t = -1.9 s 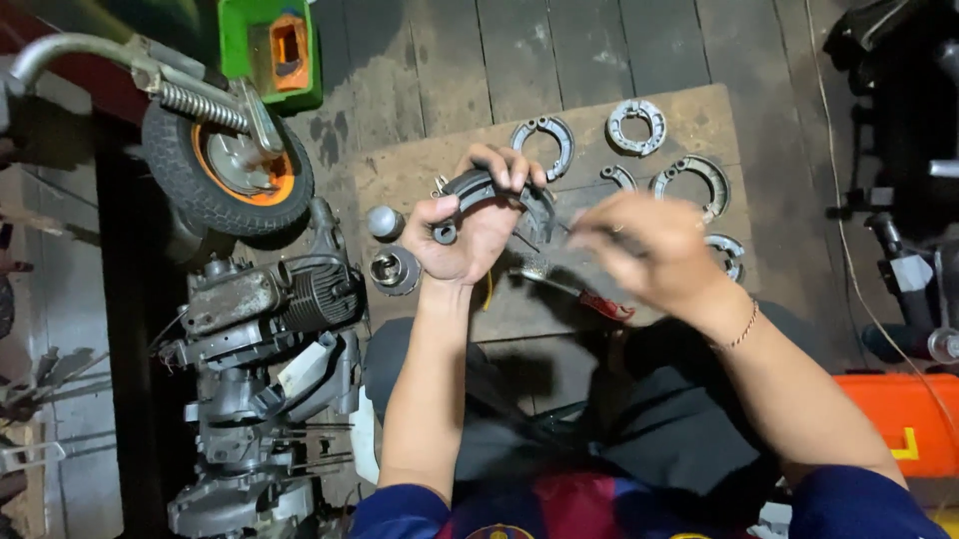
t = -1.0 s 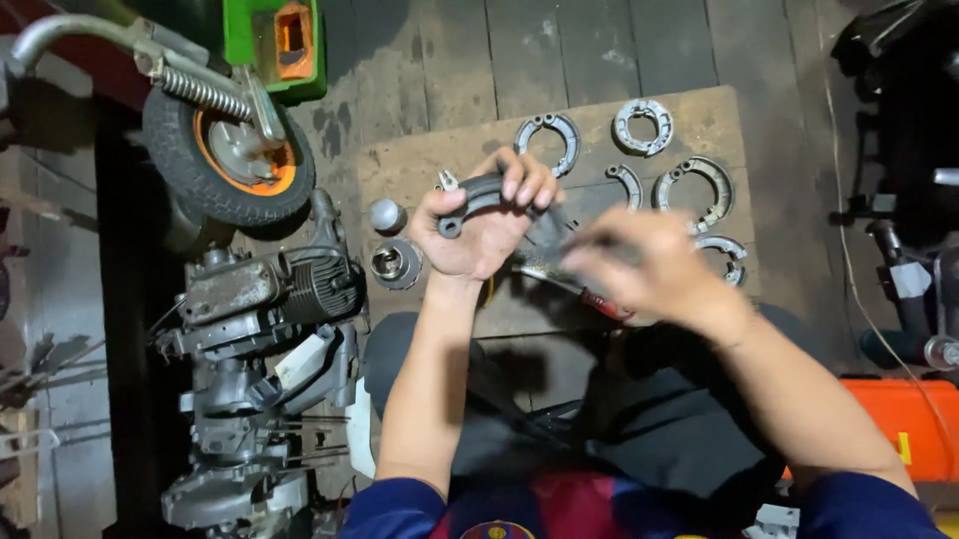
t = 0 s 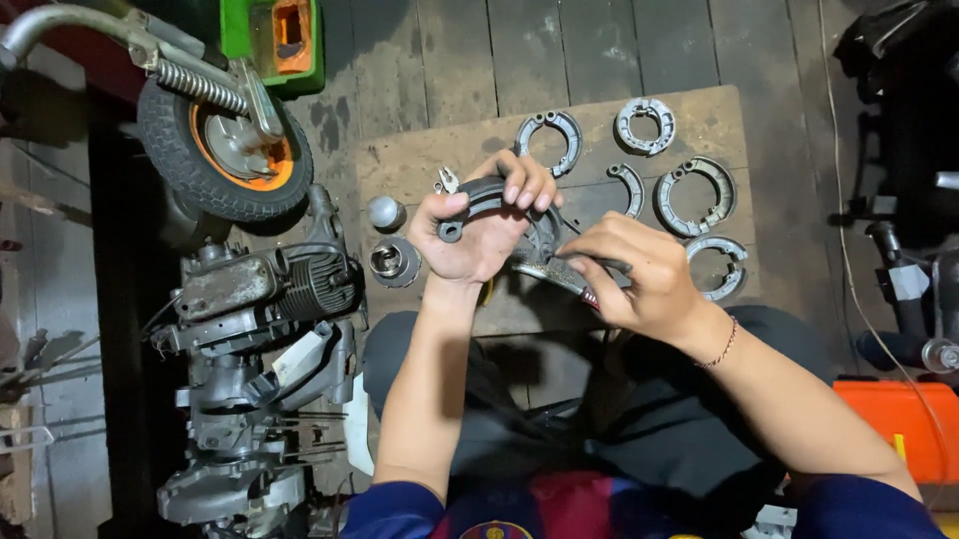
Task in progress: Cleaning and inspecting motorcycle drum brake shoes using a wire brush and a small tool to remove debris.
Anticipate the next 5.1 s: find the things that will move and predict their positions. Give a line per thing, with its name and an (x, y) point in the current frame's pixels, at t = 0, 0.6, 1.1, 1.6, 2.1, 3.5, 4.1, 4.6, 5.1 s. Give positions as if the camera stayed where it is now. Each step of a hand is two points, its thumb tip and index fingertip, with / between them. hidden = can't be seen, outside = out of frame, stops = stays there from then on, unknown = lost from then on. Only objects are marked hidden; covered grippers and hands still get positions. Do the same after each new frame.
curved grey metal brake shoe: (501, 192) (508, 195) (510, 194) (511, 191) (509, 187) (524, 194) (524, 192) (526, 198) (512, 183)
small black-handled wire brush: (593, 262) (599, 252) (599, 249) (594, 257) (586, 261) (592, 243) (589, 243) (581, 257) (587, 276)
left hand: (458, 204)/(504, 195) (468, 206)/(511, 194) (470, 206)/(516, 192) (469, 201)/(512, 189) (466, 197)/(509, 185) (486, 185)/(518, 177) (501, 189)/(531, 178) (501, 191)/(529, 185) (459, 186)/(486, 179)
right hand: (573, 253)/(564, 257) (575, 246)/(568, 247) (583, 246)/(569, 245) (565, 265)/(554, 258) (555, 261)/(547, 260) (582, 244)/(568, 237) (577, 240)/(568, 243) (578, 241)/(578, 247) (573, 271)/(579, 276)

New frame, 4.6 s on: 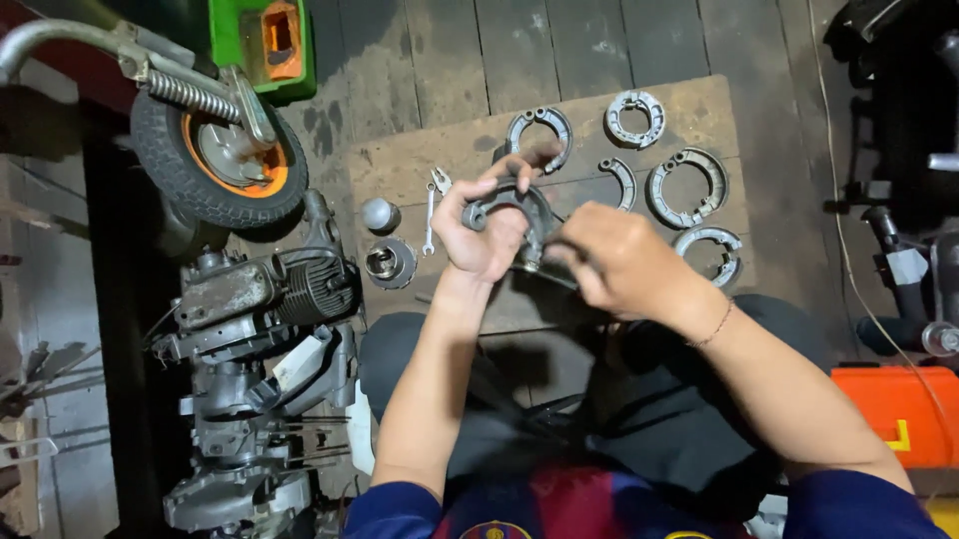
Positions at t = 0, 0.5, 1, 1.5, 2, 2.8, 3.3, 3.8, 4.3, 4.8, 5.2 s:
curved grey metal brake shoe: (514, 195) (497, 181) (488, 186) (491, 184) (489, 178) (478, 184) (487, 171) (465, 204) (474, 200) (476, 197) (475, 206)
small black-handled wire brush: (572, 250) (580, 269) (582, 267) (579, 283) (598, 239) (578, 302) (604, 232) (591, 262) (581, 271) (577, 274) (569, 272)
left hand: (488, 189)/(516, 182) (445, 186)/(471, 178) (438, 198)/(475, 184) (438, 191)/(475, 180) (431, 179)/(470, 172) (413, 173)/(453, 174) (388, 147)/(483, 151) (399, 151)/(463, 183) (421, 141)/(468, 186) (425, 135)/(472, 183) (426, 130)/(472, 189)
right hand: (569, 235)/(569, 240) (566, 265)/(572, 269) (563, 252)/(558, 254) (549, 278)/(552, 281) (566, 241)/(560, 238) (560, 295)/(563, 303) (595, 220)/(583, 223) (576, 254)/(560, 258) (567, 287)/(559, 287) (550, 299)/(555, 295) (557, 266)/(545, 271)

